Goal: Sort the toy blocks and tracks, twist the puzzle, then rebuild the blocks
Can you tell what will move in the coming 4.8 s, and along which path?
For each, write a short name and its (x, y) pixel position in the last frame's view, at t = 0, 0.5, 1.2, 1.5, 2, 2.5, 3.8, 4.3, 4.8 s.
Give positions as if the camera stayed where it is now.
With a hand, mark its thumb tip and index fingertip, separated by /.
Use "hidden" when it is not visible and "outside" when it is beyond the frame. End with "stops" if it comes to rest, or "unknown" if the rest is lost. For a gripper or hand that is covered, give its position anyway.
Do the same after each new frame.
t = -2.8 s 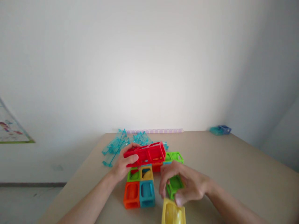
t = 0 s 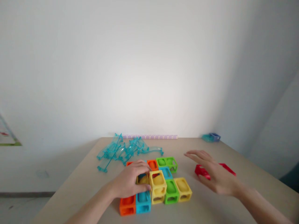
yellow cube block: (157, 182) (158, 183) (157, 192) (155, 198) (157, 201) stops
yellow cube block: (157, 199) (157, 199) (157, 199) (154, 178) (155, 180) stops
grid of multicolored blocks: (167, 182) (167, 182) (154, 180) (154, 184) (155, 186) stops
left hand: (150, 189)/(153, 177) (141, 169)/(150, 169) (135, 161)/(142, 162) (133, 157)/(137, 159) (139, 164)/(135, 167) (144, 171)/(135, 167) (144, 171)/(135, 167) (144, 171)/(135, 167) (133, 156)/(130, 167)
right hand: (200, 175)/(185, 156) (159, 192)/(154, 179) (165, 165)/(161, 161) (165, 164)/(163, 159) (155, 170)/(153, 163) (155, 170)/(153, 165) (155, 170)/(152, 165) (154, 166)/(158, 165) (154, 166)/(151, 168)

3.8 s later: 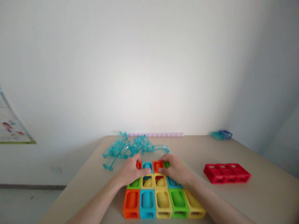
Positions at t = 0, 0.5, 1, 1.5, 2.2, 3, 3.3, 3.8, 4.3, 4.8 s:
orange cube block: (158, 166) (159, 163) (156, 165) (155, 167) (160, 168) (156, 165) (157, 163) (157, 163) (158, 171) (159, 172)
orange cube block: (139, 166) (139, 166) (139, 166) (139, 162) (144, 160) (142, 165) (143, 162) (142, 163) (143, 172) (144, 174)
left hand: (149, 171)/(140, 166) (149, 170)/(140, 166) (138, 155)/(135, 166) (145, 162)/(140, 163) (149, 167)/(145, 150) (147, 171)/(147, 152) (149, 171)/(145, 153) (151, 175)/(147, 153) (150, 180)/(154, 162) (150, 180)/(155, 163)
right hand: (161, 169)/(158, 164) (160, 165)/(164, 165) (159, 166)/(157, 167) (157, 168)/(154, 170) (159, 177)/(166, 172) (157, 176)/(154, 170) (156, 176)/(152, 169) (157, 177)/(153, 172) (156, 179)/(152, 181) (158, 175)/(152, 178)

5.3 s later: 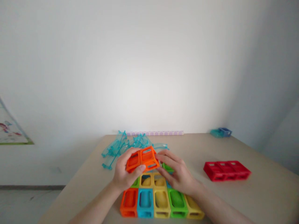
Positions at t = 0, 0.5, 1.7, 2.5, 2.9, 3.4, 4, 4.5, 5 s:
orange cube block: (149, 158) (137, 146) (148, 160) (142, 152) (141, 151) (143, 154) (152, 159) (151, 160) (156, 164)
orange cube block: (134, 162) (128, 159) (135, 167) (131, 162) (132, 160) (132, 164) (138, 160) (137, 160) (141, 164)
orange cube block: (129, 202) (129, 202) (129, 202) (129, 202) (127, 201) (113, 210) (166, 161) (165, 159) (166, 165)
left hand: (142, 164)/(141, 152) (127, 149)/(132, 150) (137, 156)/(142, 160) (129, 150)/(138, 156) (129, 148)/(138, 160) (132, 152)/(138, 157) (145, 169)/(141, 153) (144, 168)/(139, 154) (148, 174)/(144, 155)
right hand: (160, 169)/(154, 159) (172, 155)/(168, 150) (175, 160)/(171, 162) (174, 159)/(171, 159) (137, 211)/(141, 199) (124, 203)/(127, 202) (170, 158)/(163, 155) (173, 159)/(164, 151) (162, 168)/(155, 153)

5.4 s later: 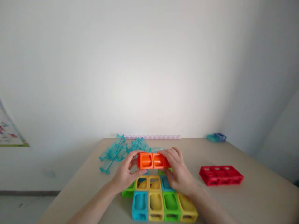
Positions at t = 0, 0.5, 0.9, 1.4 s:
orange cube block: (158, 161) (190, 154) (192, 152) (195, 152)
orange cube block: (145, 161) (181, 154) (181, 152) (184, 154)
orange cube block: (167, 162) (189, 158) (202, 155) (205, 154)
right hand: (167, 166)/(160, 153) (197, 158)/(190, 148) (181, 156)/(181, 150) (182, 153)/(188, 152)

